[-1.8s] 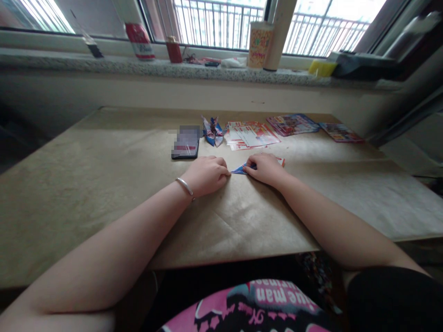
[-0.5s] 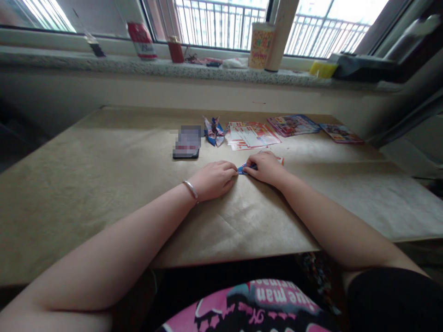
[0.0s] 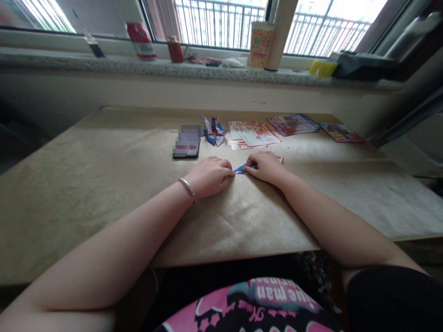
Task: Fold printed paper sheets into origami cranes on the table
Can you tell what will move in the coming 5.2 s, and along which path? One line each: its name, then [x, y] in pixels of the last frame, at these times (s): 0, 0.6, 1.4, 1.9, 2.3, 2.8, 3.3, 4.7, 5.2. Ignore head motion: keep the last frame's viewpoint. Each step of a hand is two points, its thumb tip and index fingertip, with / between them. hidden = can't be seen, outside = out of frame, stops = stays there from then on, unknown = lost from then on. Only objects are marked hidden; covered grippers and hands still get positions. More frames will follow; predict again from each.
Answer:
colorful printed origami paper sheet: [244, 167] [244, 167] [242, 156] stops
left hand: [228, 177]/[234, 177] [225, 174]/[231, 175] [232, 179]/[239, 177] [235, 174]/[238, 176] [236, 175]/[238, 176] [236, 175]/[238, 176] [236, 175]/[238, 176] [234, 176]/[238, 166] [226, 179]/[235, 164]
right hand: [243, 169]/[248, 168] [244, 169]/[248, 168] [244, 167]/[241, 167] [246, 167]/[242, 167] [246, 169]/[240, 170] [248, 170]/[242, 172] [264, 157]/[259, 158] [243, 177]/[236, 179] [240, 179]/[232, 182]

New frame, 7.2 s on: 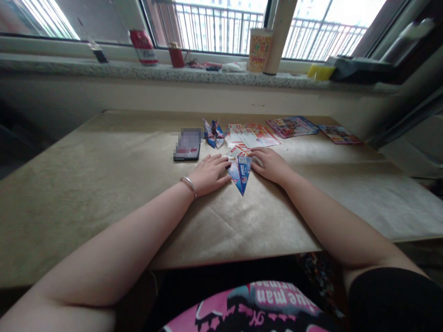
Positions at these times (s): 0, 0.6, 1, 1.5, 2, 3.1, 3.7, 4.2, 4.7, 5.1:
left hand: [232, 178]/[232, 163] [232, 177]/[232, 165] [232, 177]/[229, 159] [230, 175]/[228, 148] [216, 152]/[219, 145] [227, 172]/[230, 168] [231, 182]/[236, 169] [228, 170]/[230, 167] [231, 180]/[236, 172] [220, 174]/[222, 174]
right hand: [251, 165]/[247, 158] [255, 155]/[249, 151] [252, 170]/[249, 165] [248, 183]/[242, 159] [249, 179]/[244, 162] [245, 178]/[242, 165] [249, 168]/[246, 166] [244, 173]/[241, 162] [251, 168]/[242, 169] [252, 176]/[244, 172]

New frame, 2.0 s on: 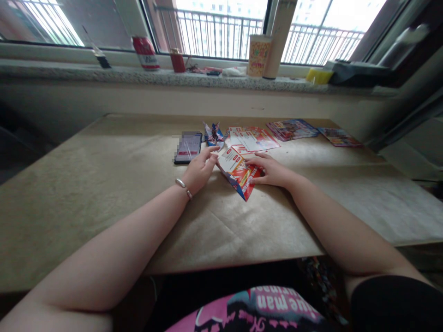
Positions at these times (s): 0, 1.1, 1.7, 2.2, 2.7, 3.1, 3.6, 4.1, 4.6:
left hand: [217, 155]/[219, 148] [227, 175]/[230, 171] [231, 185]/[236, 172] [228, 173]/[230, 170] [231, 183]/[237, 175] [220, 177]/[222, 177] [211, 176]/[215, 176] [208, 173]/[210, 177] [207, 171]/[208, 172]
right hand: [249, 182]/[244, 165] [245, 181]/[243, 167] [250, 171]/[246, 169] [245, 176]/[242, 165] [251, 171]/[242, 172] [252, 179]/[245, 175] [254, 183]/[250, 179] [255, 176]/[253, 178] [259, 170]/[257, 173]

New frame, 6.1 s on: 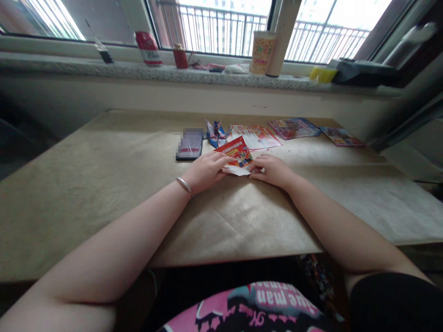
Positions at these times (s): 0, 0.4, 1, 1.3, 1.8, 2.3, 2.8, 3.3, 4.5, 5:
left hand: [229, 171]/[234, 161] [233, 183]/[236, 178] [232, 171]/[233, 176] [229, 164]/[225, 175] [223, 165]/[219, 167] [223, 163]/[220, 164] [227, 171]/[232, 168] [227, 170]/[229, 168] [225, 170]/[227, 168] [230, 174]/[234, 166]
right hand: [250, 176]/[251, 173] [249, 178]/[248, 173] [249, 175]/[248, 174] [250, 175]/[251, 176] [249, 172]/[243, 170] [245, 175]/[239, 176] [247, 173]/[241, 173] [247, 172]/[241, 171] [251, 170]/[248, 171] [253, 167]/[249, 168]

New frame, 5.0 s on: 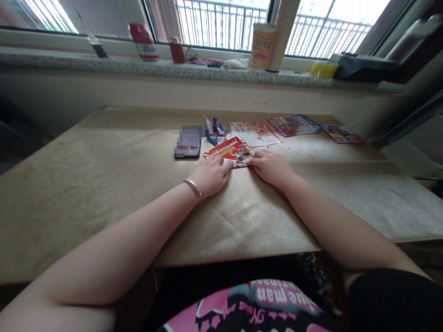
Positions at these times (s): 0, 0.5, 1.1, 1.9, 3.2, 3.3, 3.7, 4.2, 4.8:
left hand: [229, 172]/[233, 163] [232, 174]/[237, 162] [235, 176]/[238, 165] [236, 176]/[242, 165] [236, 177]/[242, 165] [236, 177]/[242, 164] [233, 177]/[241, 167] [229, 174]/[236, 168] [224, 172]/[225, 173]
right hand: [253, 165]/[248, 166] [253, 164]/[248, 165] [257, 163]/[250, 165] [252, 166]/[244, 167] [265, 160]/[256, 162] [259, 163]/[250, 164] [250, 168]/[242, 169] stops

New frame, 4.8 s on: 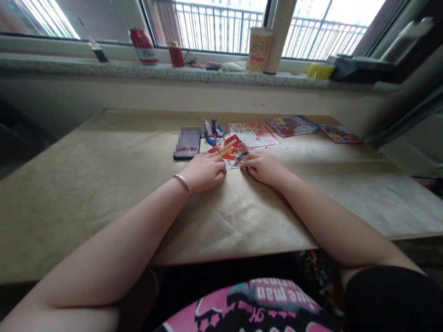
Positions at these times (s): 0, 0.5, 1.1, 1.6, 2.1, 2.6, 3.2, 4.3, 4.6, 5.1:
colorful printed origami paper sheet: [232, 152] [229, 154] [230, 153] [234, 156] [233, 159] [233, 158] [237, 157] [238, 159] [239, 159] [242, 169]
left hand: [223, 172]/[224, 173] [212, 172]/[211, 176] [222, 169]/[219, 170] [232, 170]/[229, 169] [228, 167]/[223, 169] [230, 168]/[226, 170] [224, 166]/[222, 168] [224, 169]/[224, 171] [227, 169]/[229, 167] [229, 174]/[228, 174]
right hand: [249, 167]/[239, 169] [250, 168]/[240, 169] [240, 170]/[237, 169] [237, 171]/[235, 172] [247, 170]/[246, 171] [241, 170]/[240, 171] [260, 163]/[258, 164] [253, 170]/[250, 171] [251, 172]/[250, 172] [256, 161]/[249, 161]

